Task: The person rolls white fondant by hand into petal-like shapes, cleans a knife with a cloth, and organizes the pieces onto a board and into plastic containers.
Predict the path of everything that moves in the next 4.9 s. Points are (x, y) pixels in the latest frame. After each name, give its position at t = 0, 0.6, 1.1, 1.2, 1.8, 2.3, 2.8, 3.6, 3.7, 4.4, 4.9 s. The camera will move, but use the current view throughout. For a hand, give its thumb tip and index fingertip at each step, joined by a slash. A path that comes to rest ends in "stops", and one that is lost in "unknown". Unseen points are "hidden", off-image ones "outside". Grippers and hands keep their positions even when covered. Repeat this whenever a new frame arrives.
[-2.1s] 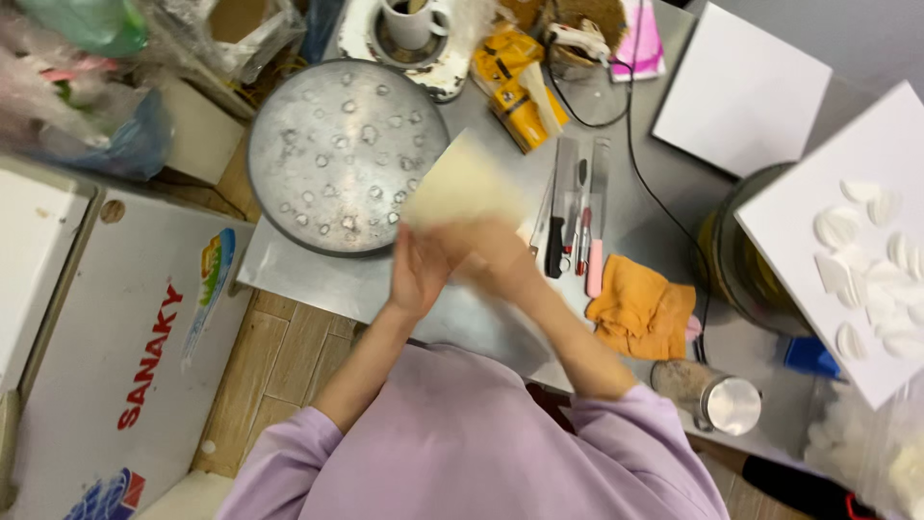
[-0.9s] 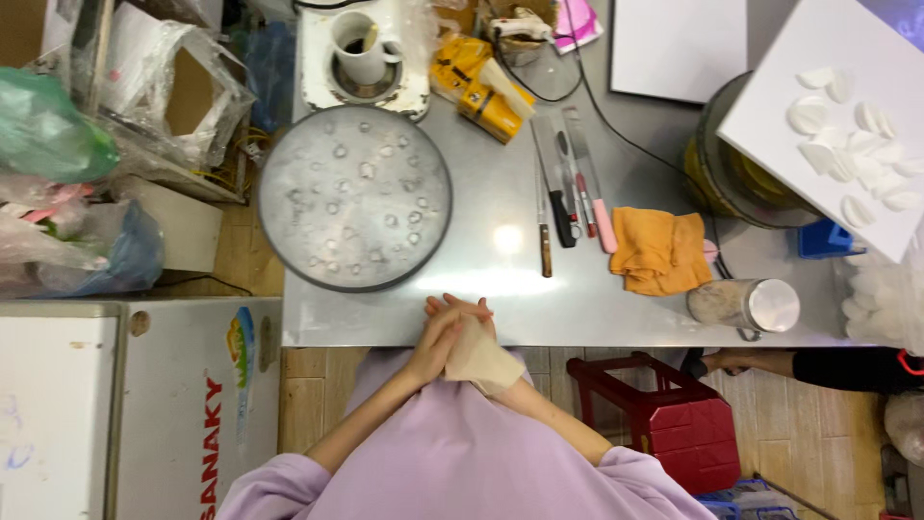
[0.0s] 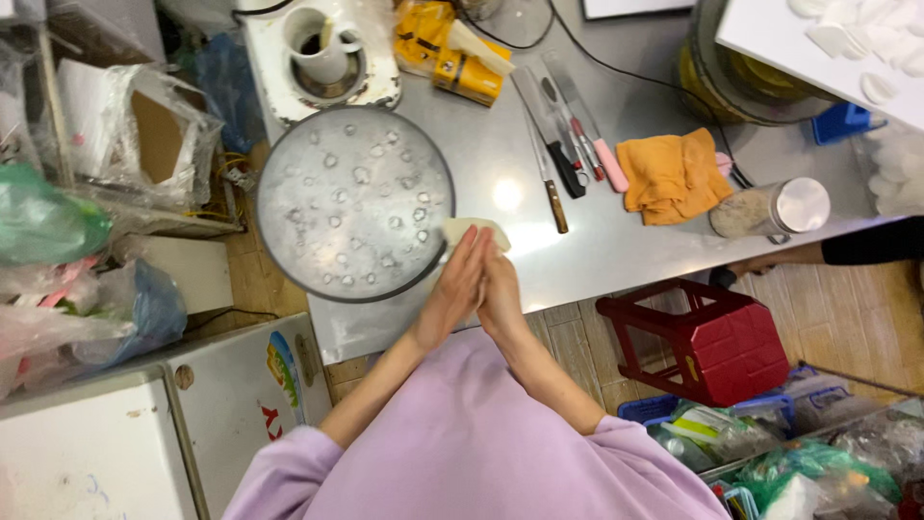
beige paper tissue: (476, 234) (527, 212) (636, 255) (629, 237) (670, 245) (641, 234) (576, 260) (601, 180) (605, 182) (505, 98) (581, 173)
black-handled cleaver: (552, 133) (552, 133) (552, 133) (552, 133) (552, 133) (552, 133) (558, 140) (569, 152) (562, 155) (538, 184) (574, 147)
left hand: (453, 281)/(475, 231) (492, 206)/(507, 170) (619, 245)/(609, 204) (623, 220)/(614, 177) (649, 270)/(653, 229) (612, 256)/(619, 235) (529, 245)/(538, 221) (593, 196)/(586, 176) (598, 200)/(598, 185) (498, 103)/(494, 98) (577, 191)/(562, 153)
right hand: (498, 249)/(476, 241) (524, 274)/(499, 223) (687, 121)/(685, 80) (609, 181)/(664, 129) (771, 160)/(743, 102) (697, 230)/(664, 162) (582, 196)/(587, 169) (584, 237)/(592, 224) (586, 239)/(596, 222) (581, 260)/(584, 240) (603, 223)/(597, 218)

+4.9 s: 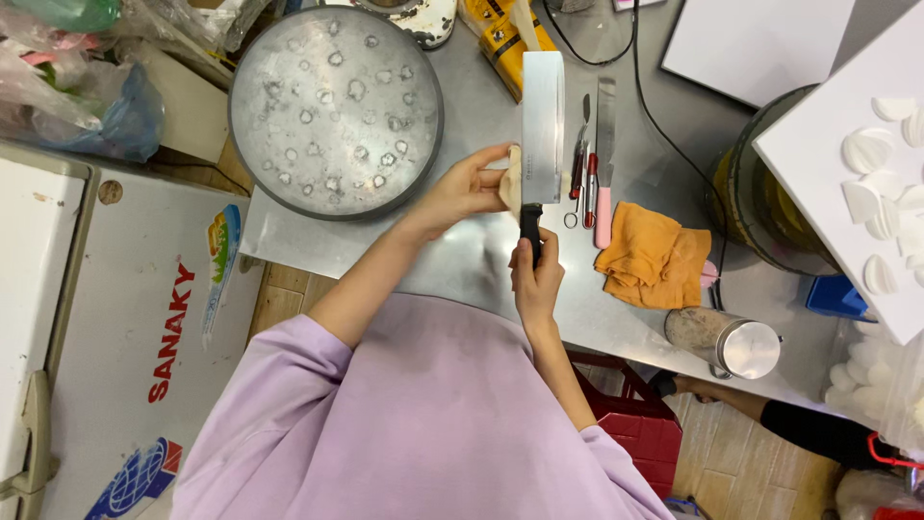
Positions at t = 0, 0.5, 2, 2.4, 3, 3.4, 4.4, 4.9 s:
beige paper tissue: (513, 181) (490, 99) (504, 195) (569, 181) (593, 161) (533, 162) stops
black-handled cleaver: (540, 156) (501, 178) (571, 161) (577, 157) (607, 194) (590, 178) stops
thin wooden-handled knife: (546, 177) (546, 177) (546, 177) (546, 177) (616, 141) (582, 153) stops
pink-handled spatula: (605, 175) (605, 175) (605, 175) (635, 140) (644, 166) (619, 170) stops
small palette knife with dark red handle: (580, 149) (580, 149) (580, 149) (580, 149) (638, 121) (608, 128) stops
small red tool: (591, 189) (591, 189) (591, 189) (622, 157) (649, 145) (618, 156) stops
white square board with fondant petals: (866, 173) (866, 173) (866, 173) (866, 173) (866, 173) outside (647, 111) (324, 89)
white fondant petal: (879, 274) (879, 274) (879, 274) (879, 274) (879, 274) (879, 274) (658, 217) (411, 187)
cluster of white fondant petals: (868, 150) (868, 150) (868, 150) (868, 150) (868, 150) (868, 150) (571, 109) (291, 166)
left hand: (504, 196)/(514, 154) (493, 109)/(490, 117) (495, 200)/(507, 188) (552, 187)/(566, 157) (580, 174)/(569, 176) (494, 203)/(483, 178) (423, 188)/(447, 181) (263, 225)/(268, 206)
right hand: (523, 240)/(524, 234) (494, 255)/(499, 249) (557, 211)/(573, 206) (603, 179)/(622, 155) (631, 171)/(657, 152) (832, 236)/(774, 208) (545, 185)/(536, 173) (436, 267)/(424, 257)

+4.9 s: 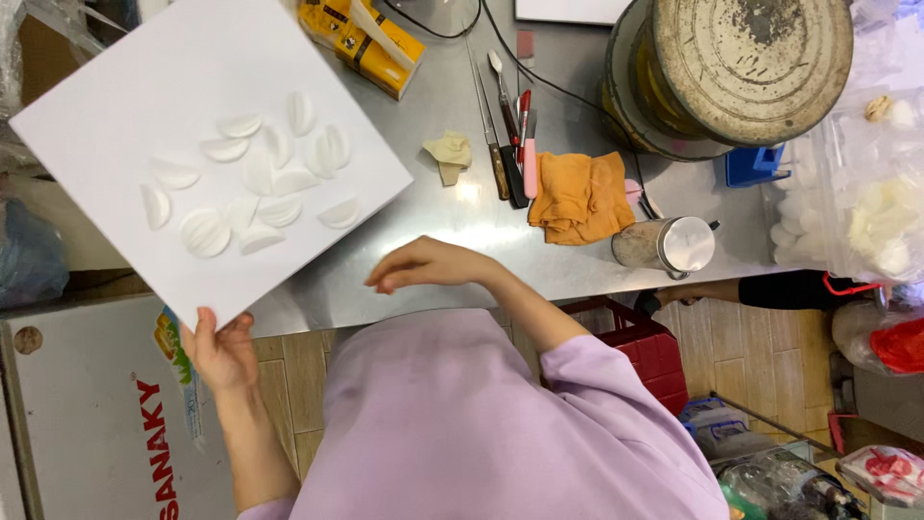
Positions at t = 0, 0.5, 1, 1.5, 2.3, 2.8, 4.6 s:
white square board with fondant petals: (212, 147) (200, 166) stops
thin metal stick: hidden hidden hidden (845, 130) (895, 116) (911, 64) hidden
clear plastic wrapper: hidden hidden hidden hidden hidden (915, 74) (749, 254)
white fondant petal: (339, 214) (300, 225) (303, 218) stops
cluster of white fondant petals: (205, 233) (184, 236) stops
left hand: (204, 303)/(204, 283) (159, 340)/(201, 314) (409, 271)/(409, 274) (424, 261)/(425, 265) (428, 271)/(426, 270) (452, 260)/(450, 257) (250, 90)/(183, 51)
right hand: (387, 279)/(374, 274) outside/(914, 165) (833, 134)/(848, 123) (826, 132)/(844, 132) (892, 123)/(896, 123) (906, 103)/(913, 93) (797, 176)/(796, 169)

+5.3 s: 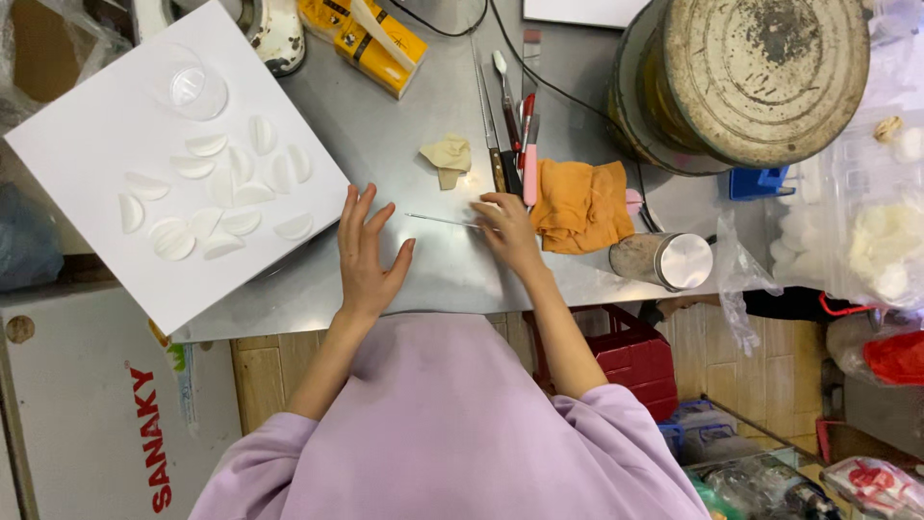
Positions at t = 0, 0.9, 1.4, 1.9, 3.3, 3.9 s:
worn metal cake turntable: (765, 65) (761, 60) (753, 51) (758, 54) (757, 70) (757, 70)
clear storage box with red handles: (859, 217) (859, 217) (859, 217) (859, 217) (909, 184) (826, 129)
clear storage box lid: (873, 202) (873, 202) (873, 202) (873, 202) (910, 180) (808, 132)
left hand: (412, 238)/(391, 204) (356, 282)/(365, 279) (370, 270)/(377, 265) (386, 266)/(392, 262) (397, 286)/(399, 279) (368, 323)/(374, 313)
right hand: (484, 222)/(479, 205) (743, 131)/(715, 107) (728, 119)/(703, 96) (726, 133)/(689, 123) outside/(908, 208) (872, 196)/(838, 175)

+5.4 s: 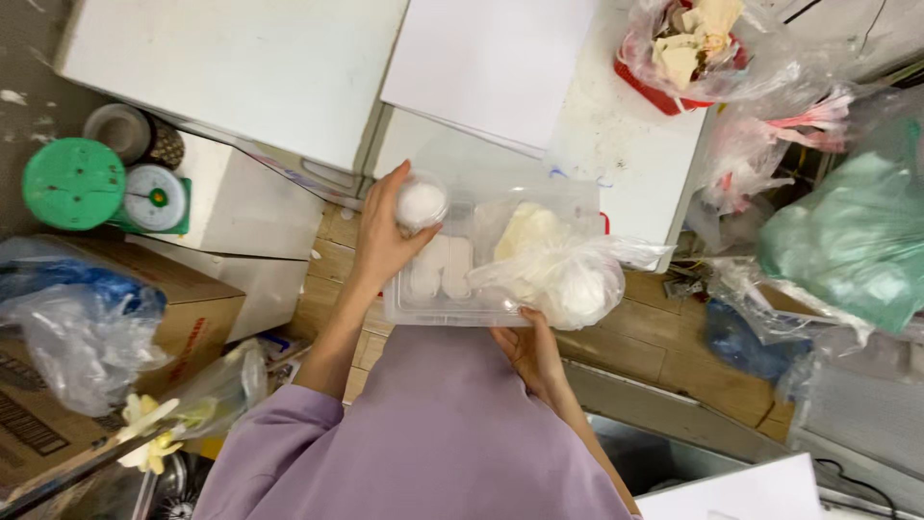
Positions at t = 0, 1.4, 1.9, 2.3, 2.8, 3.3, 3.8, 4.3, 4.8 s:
clear storage box with red handles: (494, 253) (569, 138) (569, 138) (569, 138) (569, 138) (569, 138) (569, 138) (547, 167) (538, 161)
clear storage box lid: (494, 253) (587, 204) (587, 204) (587, 204) (587, 204) (587, 204) (587, 204) (518, 160) (523, 149)
small clear cup of white fondant: (420, 204) (565, 493) outside outside outside outside hidden hidden hidden
plastic bag of cream fondant: (552, 267) hidden (783, 514) outside outside outside stops
small crumpled yellowish scrap: outside outside outside outside outside outside outside (402, 124) hidden
square clear container of white fondant: (439, 272) (483, 184) stops
right hand: (525, 307)/(513, 302) (557, 488)/outside outside outside outside outside outside (440, 246)/(451, 218) (438, 236)/(453, 210)

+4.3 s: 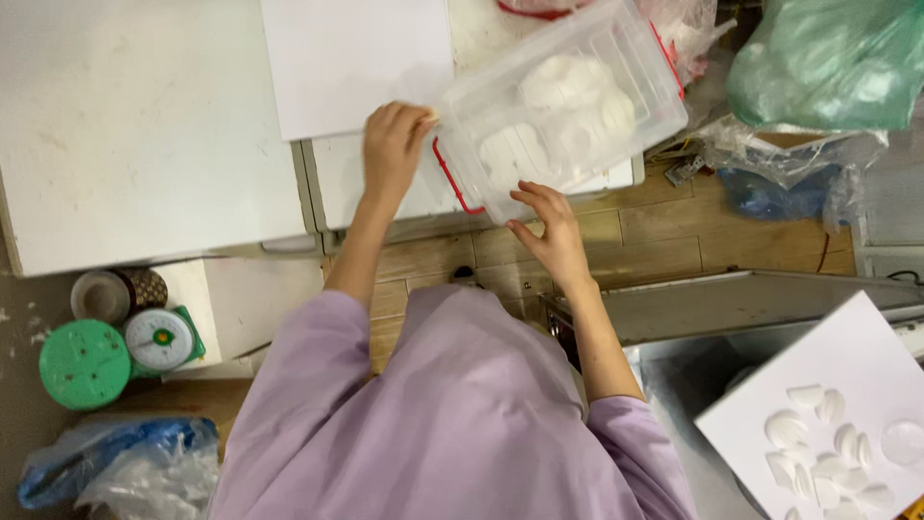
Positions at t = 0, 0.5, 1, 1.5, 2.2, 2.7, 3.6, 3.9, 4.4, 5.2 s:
clear storage box with red handles: (560, 116) (555, 112) (568, 107) (608, 126) stops
clear storage box lid: (560, 110) (556, 98) (571, 97) (652, 78) (626, 74) (616, 120) (616, 120) (616, 120) (616, 120) hidden
square clear container of white fondant: (511, 156) (511, 156) (511, 156) (525, 157) (454, 95) (458, 115) outside outside stops
white fondant petal: (806, 502) (806, 502) (806, 502) (806, 502) (806, 502) (806, 502) (806, 502) (806, 502) (775, 504) (797, 508)
cluster of white fondant petals: (785, 429) (785, 429) (785, 429) (785, 429) (785, 429) (785, 429) (785, 429) (835, 473) (834, 467) outside
left hand: (439, 123)/(433, 118) outside (475, 185)/(465, 164) (523, 141)/(497, 114) (405, 76)/(409, 92) (397, 79)/(408, 105) (738, 433)/(814, 391) (760, 436)/(811, 420) (778, 427)/(789, 425) outside
right hand: (511, 224)/(515, 193) (502, 217)/(509, 185) (504, 208)/(513, 182) (638, 154)/(650, 128) (592, 158)/(605, 135) (495, 219)/(516, 181) outside outside (774, 502)/(793, 505) (781, 499)/(781, 475)

